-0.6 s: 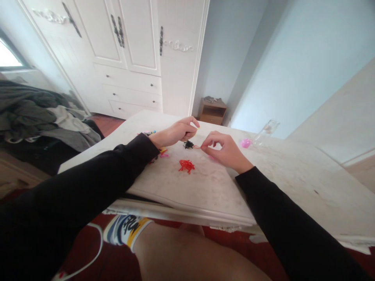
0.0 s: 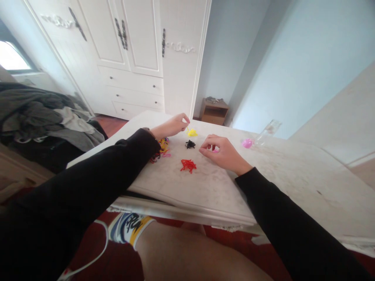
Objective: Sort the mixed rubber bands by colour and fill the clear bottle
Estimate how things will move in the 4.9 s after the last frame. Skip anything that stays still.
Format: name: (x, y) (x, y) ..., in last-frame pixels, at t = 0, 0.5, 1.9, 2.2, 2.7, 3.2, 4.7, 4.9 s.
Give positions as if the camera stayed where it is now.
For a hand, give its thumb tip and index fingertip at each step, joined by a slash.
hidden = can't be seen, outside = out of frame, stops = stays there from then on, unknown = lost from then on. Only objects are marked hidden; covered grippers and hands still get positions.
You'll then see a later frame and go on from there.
left hand: (186, 127)/(189, 124) (191, 125)/(192, 124) (199, 142)/(210, 135) (202, 137)/(204, 133) (195, 139)/(199, 135) (185, 135)/(192, 138) (163, 136)/(160, 137) (161, 133)/(158, 134)
right hand: (200, 150)/(202, 154) (201, 149)/(204, 153) (205, 136)/(209, 141) (196, 154)/(198, 155) (199, 150)/(199, 151) (200, 149)/(200, 151) (219, 137)/(221, 144) (219, 138)/(222, 145)

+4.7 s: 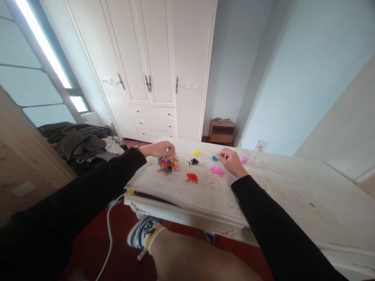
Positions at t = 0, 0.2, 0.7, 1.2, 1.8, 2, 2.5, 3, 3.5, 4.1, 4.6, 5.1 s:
small bunch of mixed rubber bands: hidden hidden (169, 156) (169, 149) (181, 149) (195, 149) (205, 153) (202, 156) (202, 154) (201, 155) (202, 156) (201, 158)
left hand: (174, 155)/(172, 157) (173, 153)/(171, 154) (170, 161)/(170, 160) (172, 148)/(171, 149) (184, 147)/(188, 144) (197, 146)/(200, 145) (211, 155)/(212, 154) (209, 157)/(207, 157) (209, 154)/(209, 154) (209, 153)/(207, 153) (210, 155)/(207, 155) (209, 157)/(207, 155)
right hand: (216, 155)/(218, 160) (215, 156)/(219, 161) (215, 157)/(219, 161) (216, 157)/(219, 162) (215, 157)/(219, 162) (215, 155)/(218, 160) (209, 153)/(209, 154) (206, 156)/(204, 158) (206, 155)/(207, 157) (207, 156)/(209, 158) (202, 159)/(203, 159) (200, 161)/(200, 162)

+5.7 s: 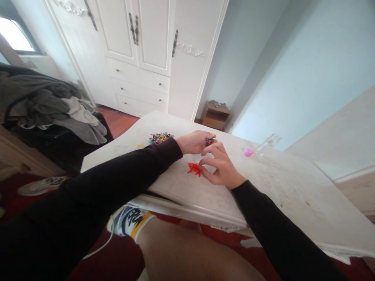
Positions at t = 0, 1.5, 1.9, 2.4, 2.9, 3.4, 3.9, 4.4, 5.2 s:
right hand: (200, 166)/(200, 168) (218, 142)/(218, 145) (222, 141)/(222, 143) (223, 141)/(223, 143) (225, 140)/(225, 143) (229, 139)/(229, 142) (228, 157)/(227, 158) (222, 146)/(223, 150) (227, 142)/(230, 147)

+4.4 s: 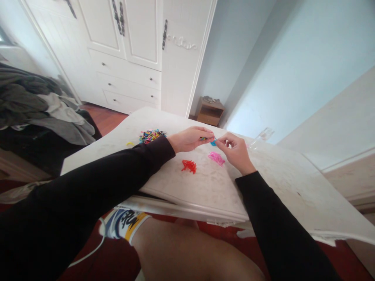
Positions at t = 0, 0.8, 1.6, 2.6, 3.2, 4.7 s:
small bunch of mixed rubber bands: (204, 139) hidden (195, 141) (196, 141) hidden hidden
left hand: (215, 135)/(213, 136) (206, 152)/(203, 153) (199, 160)/(207, 152) (210, 141)/(208, 147) (191, 130)/(186, 136) (200, 133)/(205, 129)
right hand: (217, 141)/(218, 145) (222, 138)/(224, 143) (212, 137)/(214, 143) (207, 136)/(207, 137) (212, 134)/(210, 136) (199, 149)/(204, 149)

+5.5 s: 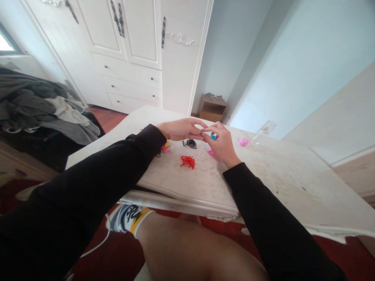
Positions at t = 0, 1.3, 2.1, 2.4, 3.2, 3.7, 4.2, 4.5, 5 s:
left hand: (204, 135)/(208, 129) (206, 131)/(204, 129) (203, 126)/(204, 126) (194, 118)/(198, 119) (195, 119)/(196, 124) (193, 115)/(197, 114) (172, 121)/(173, 121) (155, 137)/(157, 133) (155, 131)/(153, 131)
right hand: (203, 133)/(202, 133) (203, 133)/(205, 137) (222, 133)/(222, 134) (220, 138)/(221, 139) stops

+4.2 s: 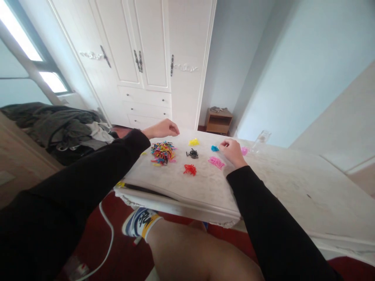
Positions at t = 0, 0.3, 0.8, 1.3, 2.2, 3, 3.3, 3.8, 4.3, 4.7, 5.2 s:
small bunch of mixed rubber bands: hidden hidden hidden hidden (164, 144) (158, 136) (158, 138) (163, 144) (168, 150) (172, 154) (182, 143)
left hand: (177, 136)/(178, 135) (164, 149)/(166, 146) (164, 144)/(162, 144) (165, 146)/(165, 147) (167, 150)/(169, 148) (162, 134)/(161, 136) (159, 135)/(162, 134) (176, 142)/(173, 145) (171, 146)/(171, 148) (174, 159)/(175, 157) (186, 137)/(193, 144)

